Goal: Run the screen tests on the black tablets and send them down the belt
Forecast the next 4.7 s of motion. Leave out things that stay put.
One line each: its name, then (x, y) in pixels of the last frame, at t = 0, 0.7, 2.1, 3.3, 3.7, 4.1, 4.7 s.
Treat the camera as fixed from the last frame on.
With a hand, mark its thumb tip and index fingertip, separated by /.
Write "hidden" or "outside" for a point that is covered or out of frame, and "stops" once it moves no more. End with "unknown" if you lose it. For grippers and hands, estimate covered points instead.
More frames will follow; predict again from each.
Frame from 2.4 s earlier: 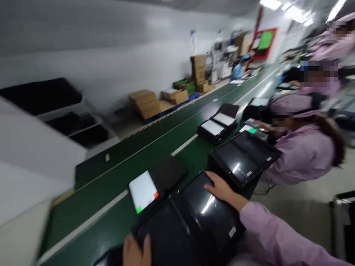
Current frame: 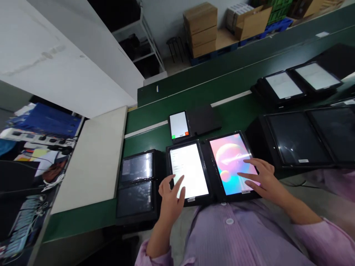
left hand: (180, 186)/(184, 177) (190, 201)/(194, 192) (186, 195)/(190, 186) (185, 203)/(187, 194) (176, 206)/(174, 194) (171, 197)/(166, 188) (168, 183)/(167, 176)
right hand: (246, 179)/(238, 176) (256, 186)/(248, 183) (251, 178)/(244, 176) (238, 182)/(230, 170) (238, 180)/(231, 171) (234, 177)/(227, 168) (250, 168)/(241, 165)

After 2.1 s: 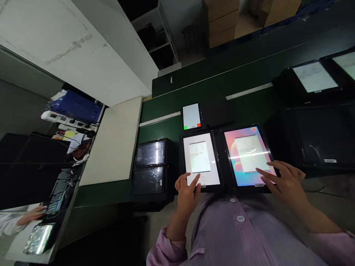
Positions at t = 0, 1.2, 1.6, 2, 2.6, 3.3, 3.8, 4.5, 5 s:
left hand: (194, 183)/(199, 175) (193, 190)/(196, 182) (185, 191)/(184, 180) (181, 182)/(176, 174) (178, 170)/(177, 164) stops
right hand: (264, 172)/(256, 170) (250, 175)/(243, 163) (250, 173)/(243, 164) (246, 169)/(238, 160) (264, 163)/(253, 160) (265, 158)/(254, 151) (261, 155)/(252, 149) (245, 166)/(237, 161) (262, 155)/(255, 149)

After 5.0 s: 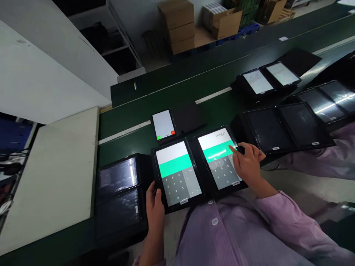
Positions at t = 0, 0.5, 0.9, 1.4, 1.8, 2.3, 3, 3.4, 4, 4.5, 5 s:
left hand: (157, 188)/(154, 182) (162, 187)/(159, 180) (165, 187)/(163, 180) (166, 187)/(164, 179) (168, 186)/(165, 179) (168, 186)/(165, 179) (166, 186)/(164, 179) (162, 172)/(158, 165) (162, 164)/(158, 158) (161, 165)/(157, 160) (164, 161)/(159, 156)
right hand: (234, 153)/(228, 149) (227, 159)/(219, 154) (191, 166)/(187, 162) (196, 164)/(193, 160) (186, 181)/(181, 177) (196, 165)/(192, 161) (194, 167)/(187, 163) (217, 146)/(211, 142) (217, 147)/(210, 144) (222, 165)/(214, 164) (233, 162)/(226, 159)

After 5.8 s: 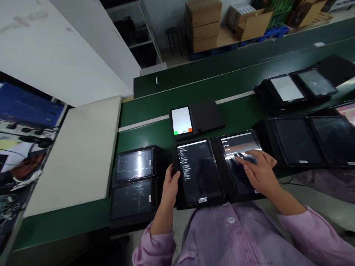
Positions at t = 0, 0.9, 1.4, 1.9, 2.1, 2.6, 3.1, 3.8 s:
black tablet with white label: (199, 171) (199, 171) (199, 171) (199, 171) (199, 171) (199, 171) (199, 171) (204, 177)
left hand: (177, 170)/(174, 164) (177, 183)/(174, 175) (186, 183)/(177, 174) (186, 184)/(178, 174) (184, 184)/(178, 173) (179, 183)/(178, 172) (185, 188)/(185, 177) (184, 177)/(186, 171)
right hand: (245, 164)/(234, 159) (245, 181)/(236, 176) (263, 175)/(253, 173) (260, 175)/(250, 173) (259, 177)/(250, 175) (251, 193)/(240, 185) (227, 190)/(227, 172) (223, 185)/(218, 174)

